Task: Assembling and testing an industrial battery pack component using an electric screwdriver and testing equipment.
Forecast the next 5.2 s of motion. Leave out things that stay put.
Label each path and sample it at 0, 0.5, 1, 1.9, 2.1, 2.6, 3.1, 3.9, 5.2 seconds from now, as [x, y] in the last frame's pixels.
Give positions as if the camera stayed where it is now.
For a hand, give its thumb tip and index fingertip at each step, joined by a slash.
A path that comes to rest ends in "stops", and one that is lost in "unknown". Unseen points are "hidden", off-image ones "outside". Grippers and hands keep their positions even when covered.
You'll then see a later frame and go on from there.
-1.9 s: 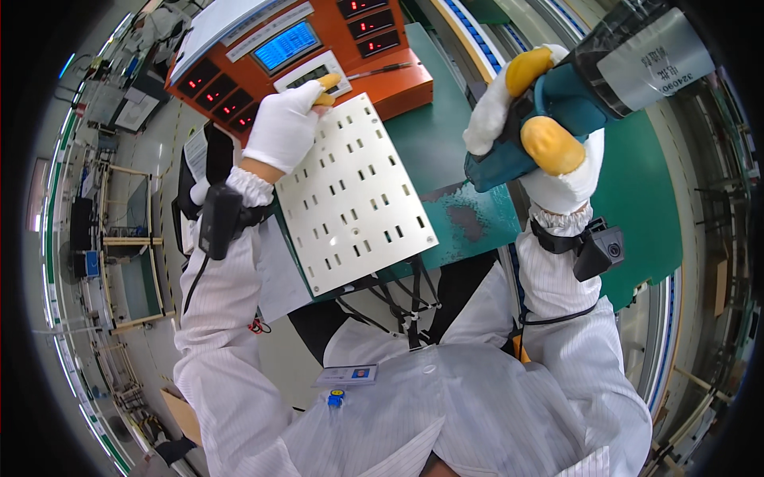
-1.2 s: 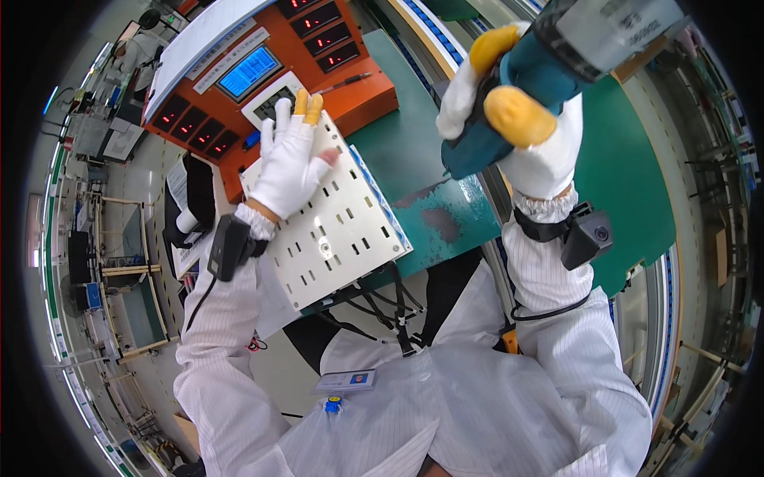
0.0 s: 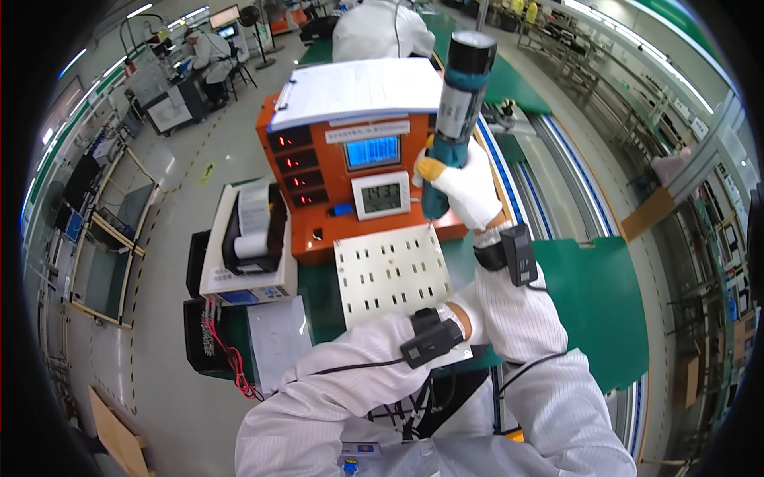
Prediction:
teal electric screwdriver: [455, 125] [463, 117] [462, 123] [328, 199] [332, 199] [323, 201] [331, 150] [319, 136] hidden
battery pack with blue cells and white covers: [394, 280] [402, 271] [402, 274] [405, 263] [406, 263] [406, 264] [403, 275] [380, 283] [409, 301]
left hand: [517, 313]/[523, 291] [522, 303]/[523, 296] [517, 316]/[521, 306] [486, 312]/[491, 298] [487, 313]/[493, 297] [484, 307]/[496, 287] [487, 294]/[503, 271] [491, 269]/[497, 266] [448, 235]/[455, 219]
right hand: [418, 166]/[424, 145] [424, 152]/[436, 133] [429, 149]/[440, 139] [310, 155]/[316, 149] [312, 153]/[319, 149] [309, 180]/[306, 161] [306, 191]/[310, 165] [292, 189]/[311, 156] unknown

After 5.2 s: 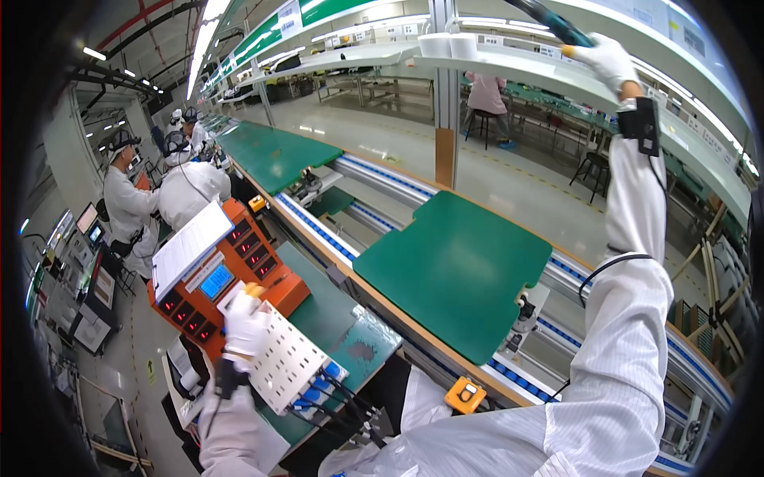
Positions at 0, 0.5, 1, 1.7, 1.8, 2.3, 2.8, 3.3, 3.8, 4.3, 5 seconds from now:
printed sticker label: hidden hidden hidden [168, 351] [163, 352] [158, 342] [210, 382] [250, 349] [265, 353] [268, 353] [287, 347]
left hand: [265, 305]/[261, 293] [136, 338]/[126, 327] [155, 346]/[154, 353] [150, 351]/[142, 339] [152, 352]/[143, 338] [157, 347]/[155, 340] [134, 331]/[129, 330] [243, 363]/[245, 365] [261, 361]/[259, 366] [261, 359]/[258, 369] [276, 398]/[281, 411]
right hand: [565, 51]/[583, 49] [640, 91]/[636, 85] [347, 126]/[333, 130] [167, 343]/[163, 335] [165, 346]/[161, 337] [166, 349]/[164, 345] [206, 373]/[201, 371] [248, 336]/[248, 332] [265, 338]/[266, 330] [266, 338]/[265, 329] [247, 367]/[230, 347]

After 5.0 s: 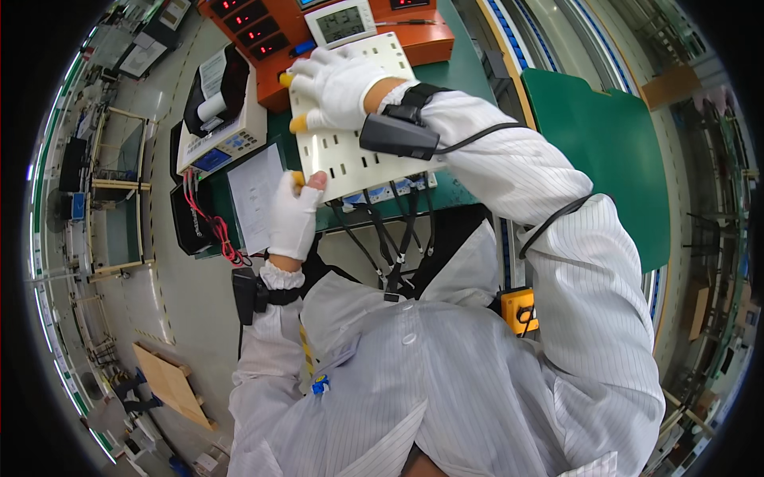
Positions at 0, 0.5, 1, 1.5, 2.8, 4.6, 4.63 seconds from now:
battery pack with blue cells and white covers: [356, 134] [373, 112] [382, 135] [367, 141] [336, 112] [344, 108] [351, 112]
printed sticker label: [377, 105] [400, 110] [400, 110] [400, 110] [369, 76] hidden hidden
left hand: [320, 171]/[315, 188] [336, 184]/[353, 207] [294, 102]/[304, 127] [298, 238]/[284, 201] [330, 166]/[305, 134] [288, 107]/[293, 120] [294, 109]/[298, 123]
right hand: [304, 109]/[294, 72] [358, 31]/[385, 35] [469, 93]/[466, 95] [497, 155]/[496, 123] [442, 63]/[448, 58] [477, 51]/[451, 68] [478, 58]/[455, 75]

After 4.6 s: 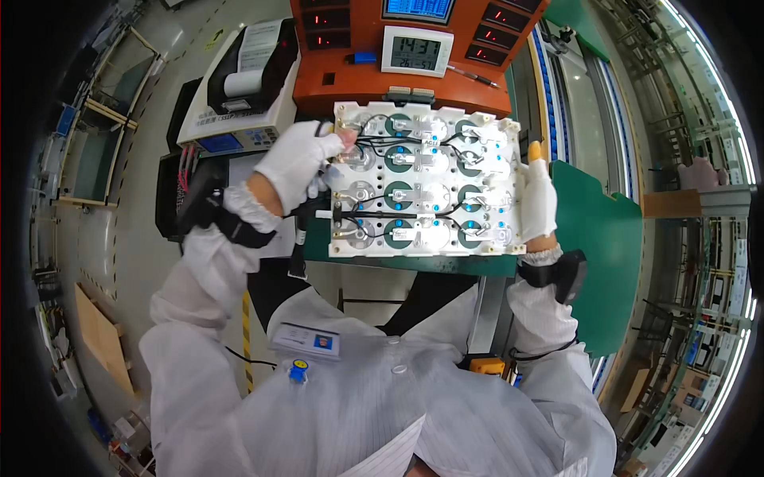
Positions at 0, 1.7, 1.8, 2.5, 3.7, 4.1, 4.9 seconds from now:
battery pack with blue cells and white covers: [427, 181] [359, 265] stops
red test lead with clip: [186, 169] [221, 284] [212, 293] [240, 231] [242, 219] stops
black test lead with clip: hidden [241, 289] [242, 280] [255, 270] [223, 243] [226, 261] [218, 266]
left hand: [352, 135]/[348, 150] [161, 278]/[166, 268] [157, 274]/[160, 262] [275, 286]/[285, 287] [250, 247]/[245, 240] [260, 265]/[260, 261] [180, 233]/[191, 227]
right hand: [536, 153]/[506, 156] [284, 348]/[272, 319] [279, 355]/[267, 333] [441, 135]/[354, 162] [275, 275]/[262, 253] [272, 271]/[270, 257] [269, 279]/[275, 264]

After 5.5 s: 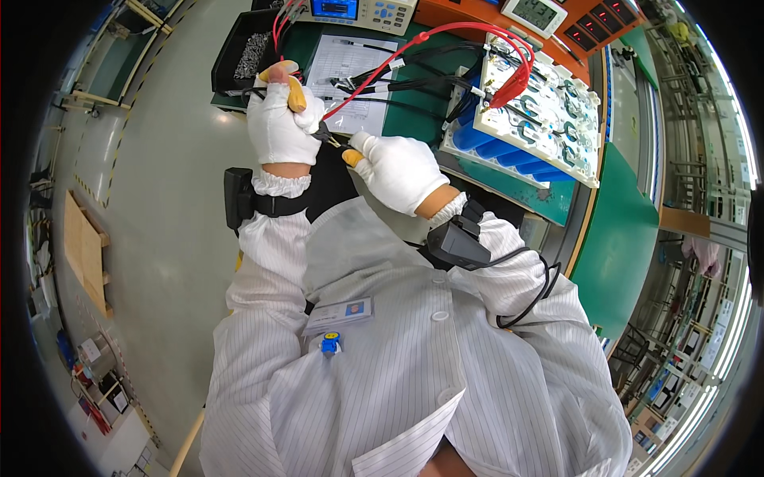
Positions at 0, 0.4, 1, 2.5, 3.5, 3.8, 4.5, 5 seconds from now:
black test lead with clip: [320, 131] [312, 126] [318, 133] [308, 122] [315, 133] [288, 102] [325, 132] [296, 118]
left hand: [271, 69]/[292, 68] [273, 72]/[297, 79] [270, 76]/[288, 84] [349, 125]/[351, 125] [352, 141]/[349, 124] [317, 98]/[304, 84] [376, 145]/[374, 123] [326, 118]/[332, 92]
right hand: [361, 162]/[360, 151] [360, 160]/[363, 152] [365, 166]/[367, 161] [388, 148]/[390, 142] [394, 153]/[396, 145] [388, 155]/[394, 146] [394, 155]/[392, 148] [397, 149]/[407, 142]

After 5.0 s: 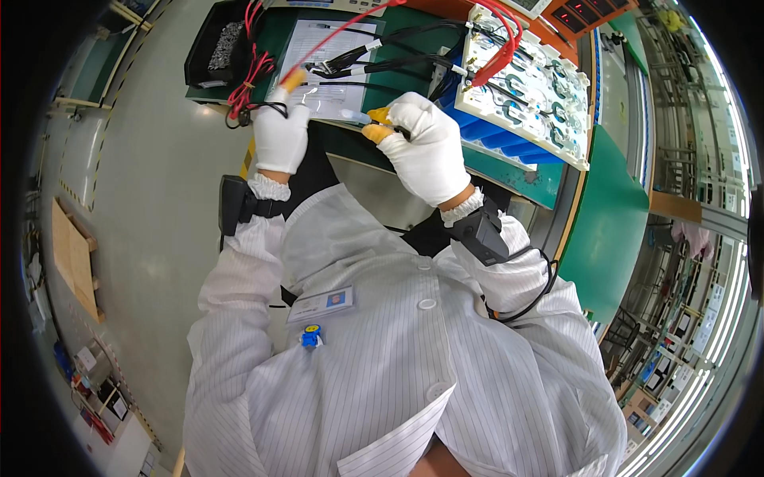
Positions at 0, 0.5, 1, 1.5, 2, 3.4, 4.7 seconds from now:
red test lead with clip: [384, 6] [384, 6] outside [400, 5] outside stops
black test lead with clip: [270, 107] [260, 90] [254, 115] [250, 127] [293, 112] [323, 118] [310, 134]
left hand: [301, 105]/[306, 78] [286, 91]/[284, 75] [293, 121]/[292, 114] [294, 128]/[290, 124] [347, 118]/[344, 127] [298, 63]/[314, 68] [262, 67]/[283, 77]
right hand: [373, 133]/[384, 126] [391, 145]/[406, 110] [536, 31]/[534, 6] [500, 30]/[536, 5] [358, 134]/[363, 118] [365, 153]/[364, 146] [358, 159]/[359, 151]

